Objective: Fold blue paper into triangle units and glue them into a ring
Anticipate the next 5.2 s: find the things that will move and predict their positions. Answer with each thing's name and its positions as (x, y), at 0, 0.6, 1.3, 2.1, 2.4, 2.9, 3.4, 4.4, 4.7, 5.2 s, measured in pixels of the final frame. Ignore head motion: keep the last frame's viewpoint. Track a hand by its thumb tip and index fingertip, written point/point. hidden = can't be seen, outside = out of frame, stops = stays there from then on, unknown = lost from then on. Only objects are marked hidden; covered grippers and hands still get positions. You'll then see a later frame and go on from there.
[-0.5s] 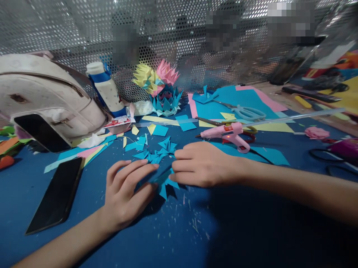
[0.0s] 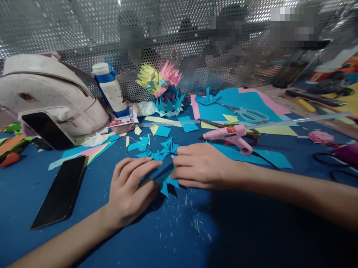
right hand: (176, 181)/(176, 177) (173, 173)/(173, 175) (174, 171)/(172, 167) (177, 170)/(173, 170) (176, 174)/(172, 171) (176, 175)/(171, 171) (174, 179)/(168, 169) (174, 172)/(171, 170) stops

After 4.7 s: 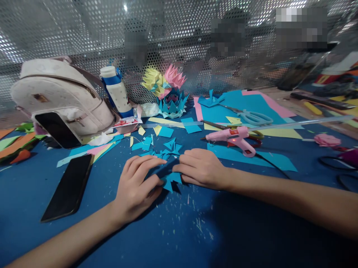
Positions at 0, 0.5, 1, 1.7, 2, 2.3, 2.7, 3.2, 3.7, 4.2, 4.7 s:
blue paper ring of triangle units: (169, 173) (169, 173) (169, 173) (170, 173) (170, 173) (170, 174) (173, 181) (169, 175) (167, 173) stops
left hand: (159, 176)/(160, 184) (160, 177)/(161, 184) (160, 176)/(161, 184) (160, 176)/(160, 184) (160, 175)/(158, 183) (160, 176)/(160, 184) (163, 186)/(167, 191) (160, 177)/(161, 184) (162, 178)/(162, 185) (162, 179)/(163, 186) (159, 177)/(159, 185)
right hand: (178, 172)/(175, 169) (177, 173)/(174, 171) (177, 172)/(176, 170) (177, 172)/(171, 168) (181, 173)/(172, 169) (178, 173)/(179, 171) (182, 177)/(179, 174) (183, 175)/(174, 175) (177, 183)/(172, 179) (177, 180)/(172, 178) (180, 172)/(174, 173)

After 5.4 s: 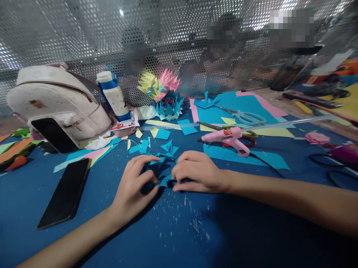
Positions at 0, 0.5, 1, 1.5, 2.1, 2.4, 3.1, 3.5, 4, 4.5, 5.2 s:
blue paper ring of triangle units: (165, 172) (165, 171) (167, 171) (167, 171) (167, 170) (166, 167) (166, 166) (166, 166) (166, 166) (166, 169) (162, 184)
left hand: (155, 179)/(156, 185) (155, 179)/(156, 185) (154, 179)/(155, 185) (155, 179)/(156, 185) (155, 178)/(156, 185) (158, 176)/(159, 178) (158, 178)/(156, 180) (158, 177)/(156, 180) (159, 183)/(157, 189) (157, 188)/(164, 191) (142, 157)/(142, 157)
right hand: (175, 191)/(177, 183) (178, 189)/(178, 185) (181, 210)/(183, 205) (178, 213)/(189, 202) (179, 199)/(179, 200) (177, 193)/(171, 195) (172, 165)/(154, 180) (173, 163)/(156, 178) (190, 152)/(176, 161) (181, 152)/(174, 154) (172, 194)/(171, 190)

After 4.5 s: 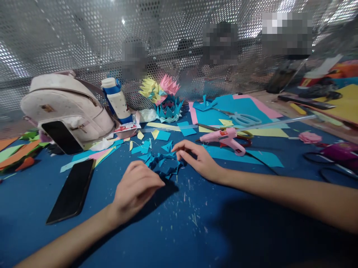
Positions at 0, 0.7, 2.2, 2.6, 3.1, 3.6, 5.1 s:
blue paper ring of triangle units: (166, 166) (162, 180) (169, 198) stops
folded blue paper triangle unit: (145, 157) (145, 157) (165, 170) (165, 171) (167, 173) (166, 172) (170, 178)
left hand: (158, 182)/(164, 185) (143, 157)/(144, 157) (165, 173)/(164, 176) (164, 173)/(164, 176) (164, 173)/(163, 175) (164, 170)/(167, 175) (167, 174)/(161, 194)
right hand: (180, 151)/(173, 153) (172, 189)/(171, 186) (168, 173)/(173, 177) (167, 175)/(174, 179) (166, 184)/(175, 180) (168, 173)/(177, 178) (171, 174)/(182, 184)

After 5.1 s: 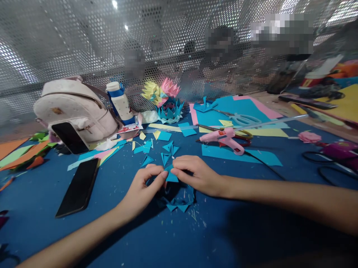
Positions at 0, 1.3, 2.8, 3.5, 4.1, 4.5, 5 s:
folded blue paper triangle unit: (171, 175) (158, 160) (156, 159) stops
pink hot glue gun: (224, 138) hidden (184, 146) stops
left hand: (168, 171)/(162, 190) (156, 158)/(150, 175) (154, 158)/(149, 173) stops

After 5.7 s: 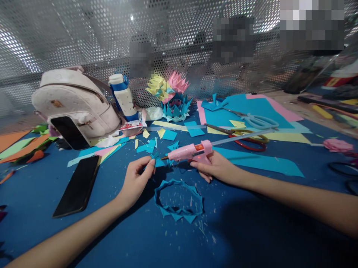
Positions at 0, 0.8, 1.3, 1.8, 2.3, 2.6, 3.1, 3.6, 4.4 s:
right hand: (188, 164)/(186, 168) (188, 164)/(196, 176) (188, 164)/(199, 178) (188, 165)/(202, 179) (189, 165)/(205, 179) (188, 165)/(205, 180) (189, 165)/(205, 179) (189, 163)/(194, 174) (191, 161)/(204, 175)

